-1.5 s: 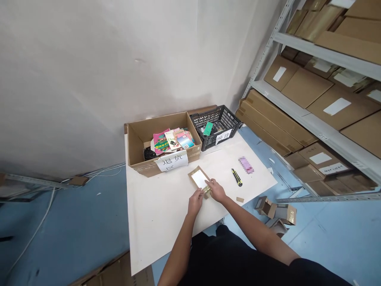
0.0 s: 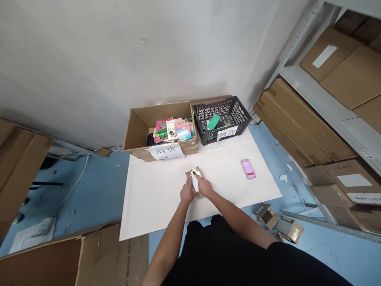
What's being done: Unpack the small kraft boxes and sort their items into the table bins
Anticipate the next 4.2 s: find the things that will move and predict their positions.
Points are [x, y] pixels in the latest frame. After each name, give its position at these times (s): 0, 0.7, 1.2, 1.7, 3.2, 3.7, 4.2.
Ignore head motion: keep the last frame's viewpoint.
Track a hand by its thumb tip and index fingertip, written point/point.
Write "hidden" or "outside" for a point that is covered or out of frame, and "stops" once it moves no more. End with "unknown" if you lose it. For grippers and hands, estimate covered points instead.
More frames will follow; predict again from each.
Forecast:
yellow and black utility knife: [196, 176] [197, 189] [206, 198] [212, 178] [206, 191] [208, 192] [208, 198]
left hand: [198, 193]/[192, 176] [197, 193]/[194, 178] [199, 193]/[198, 180] [204, 196]/[198, 187] [192, 196]/[193, 186] [194, 194]/[196, 186] [195, 193]/[196, 186]
right hand: [198, 185]/[195, 175] [201, 199]/[201, 188] [212, 204]/[210, 193] [208, 186]/[214, 176] [209, 195]/[209, 185] [213, 198]/[213, 189] [212, 205]/[212, 196]

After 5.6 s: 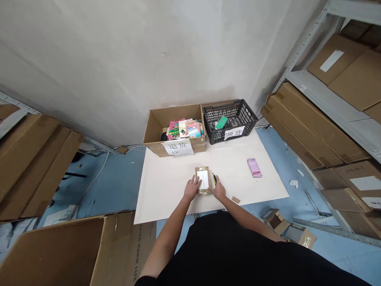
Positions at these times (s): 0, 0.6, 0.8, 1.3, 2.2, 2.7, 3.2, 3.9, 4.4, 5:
small kraft cardboard box: [203, 180] [206, 182] [205, 181] [205, 182] [208, 181] [208, 187] [209, 187] [208, 186] [207, 187] [200, 184]
yellow and black utility knife: [214, 180] [221, 178] [218, 178] [218, 178] [224, 182] [221, 173] [220, 174] [220, 178] [221, 178] [211, 179]
left hand: [196, 189]/[202, 181] [207, 189]/[207, 181] [206, 189]/[207, 181] [207, 188]/[207, 181] [201, 184]/[202, 176] [205, 190]/[203, 179] [203, 190]/[204, 181] [203, 195]/[203, 180] [201, 193]/[205, 184] [206, 196]/[195, 182]
right hand: [209, 185]/[216, 173] [222, 181]/[220, 174] [221, 183]/[217, 177] [220, 185]/[217, 177] [221, 187]/[224, 183] [216, 180]/[220, 176] [216, 180]/[220, 176] [213, 185]/[220, 179] [214, 186]/[220, 179] [209, 177]/[209, 178]

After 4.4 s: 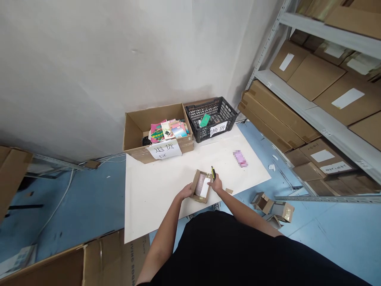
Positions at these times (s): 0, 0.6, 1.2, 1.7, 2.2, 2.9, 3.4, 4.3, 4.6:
small kraft cardboard box: [201, 186] [195, 184] [188, 184] [180, 181] [182, 181] [186, 180] [197, 180] [200, 179] [201, 178]
yellow and black utility knife: [213, 174] [205, 177] [198, 181] [189, 183] [194, 189] [201, 197] [210, 166] [212, 174] [216, 176]
left hand: [197, 192]/[199, 184] [202, 194]/[189, 183] [188, 189]/[188, 186] [183, 187]/[176, 176] [185, 190]/[179, 177] [186, 188]/[178, 177] [206, 190]/[198, 183] [204, 185]/[202, 177] [204, 185]/[202, 177]
right hand: [209, 183]/[213, 175] [203, 175]/[202, 177] [194, 181]/[195, 183] [185, 181]/[185, 183] unknown

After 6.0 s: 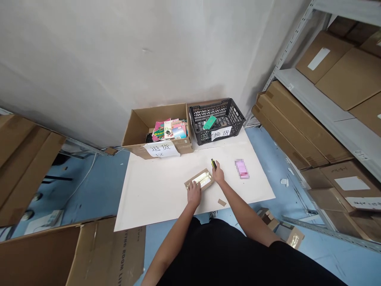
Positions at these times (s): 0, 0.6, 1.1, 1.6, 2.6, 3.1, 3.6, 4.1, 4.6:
small kraft cardboard box: [200, 182] [199, 182] [200, 182] [198, 181] [188, 184] [179, 182] [178, 182] [179, 181] [176, 182]
yellow and black utility knife: [214, 165] [212, 179] [217, 185] [220, 185] [225, 186] stops
translucent white plastic wrap: hidden hidden hidden hidden [188, 183] [178, 182] [177, 182] [177, 179] [173, 182]
left hand: [199, 191]/[199, 183] [198, 194]/[200, 183] [198, 191]/[200, 184] [194, 185]/[190, 175] [178, 188]/[181, 193] [167, 187]/[167, 179] [180, 191]/[181, 190] [179, 196]/[180, 197] [170, 198]/[172, 198]
right hand: [213, 169]/[216, 162] [214, 186]/[211, 176] [220, 192]/[218, 184] unknown

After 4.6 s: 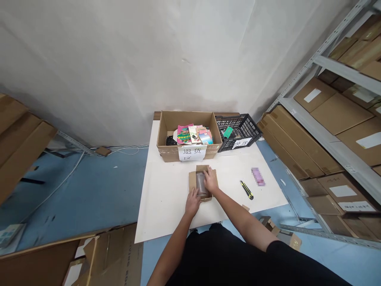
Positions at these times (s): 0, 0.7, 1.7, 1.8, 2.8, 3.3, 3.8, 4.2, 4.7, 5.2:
small kraft cardboard box: [202, 184] [194, 187] [195, 186] [195, 184] [174, 186] stops
translucent white plastic wrap: [202, 184] [192, 185] [193, 185] [193, 183] [208, 180] [212, 173] [231, 184] stops
small peach illustrated card pack: hidden hidden hidden hidden hidden [207, 181] [209, 180] [210, 180] [231, 166] [237, 152]
left hand: [201, 200]/[201, 200] [191, 204]/[192, 205] [190, 202]/[192, 203] [191, 201]/[192, 202] [171, 201]/[173, 194] [201, 203]/[206, 198] [206, 186]/[204, 185] [211, 183]/[210, 183] [233, 171]/[226, 165] [253, 162]/[245, 154]
right hand: [205, 180]/[203, 170] [190, 201]/[185, 184] [190, 194]/[186, 180] [191, 194]/[187, 179] [207, 198]/[205, 186] [216, 188]/[216, 178] [218, 199]/[211, 186] [216, 197]/[211, 186] [244, 169]/[240, 163] [252, 168]/[246, 157]

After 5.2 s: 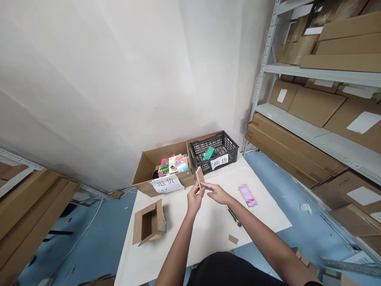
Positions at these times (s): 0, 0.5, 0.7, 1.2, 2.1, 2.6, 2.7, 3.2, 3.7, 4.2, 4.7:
small kraft cardboard box: [149, 223] [149, 223] [149, 223] [149, 223] [149, 223] [149, 223] [149, 223] [158, 228] [169, 227] [238, 213] outside
translucent white plastic wrap: [211, 218] [211, 218] [211, 218] [211, 218] [209, 212] [199, 208] [190, 209] [143, 217] [160, 232] [238, 221] outside
small peach illustrated card pack: [199, 178] [195, 179] [186, 177] [180, 164] [184, 164] [184, 164] [184, 164] [184, 164] [184, 164] [184, 164] hidden
left hand: [204, 188]/[201, 180] [192, 188]/[188, 179] [182, 186]/[182, 179] [167, 168]/[165, 164] [197, 239]/[199, 229] [206, 235]/[212, 225] [181, 233]/[186, 224] [151, 253]/[155, 245] [164, 253]/[168, 247] [228, 236]/[231, 233] outside
right hand: [206, 195]/[200, 183] [196, 188]/[194, 179] [187, 187]/[185, 178] [181, 165]/[183, 160] [225, 232]/[222, 221] [205, 215]/[204, 217] [197, 215]/[196, 210] [153, 228]/[150, 229] [164, 244]/[166, 242] [243, 242]/[242, 237] outside

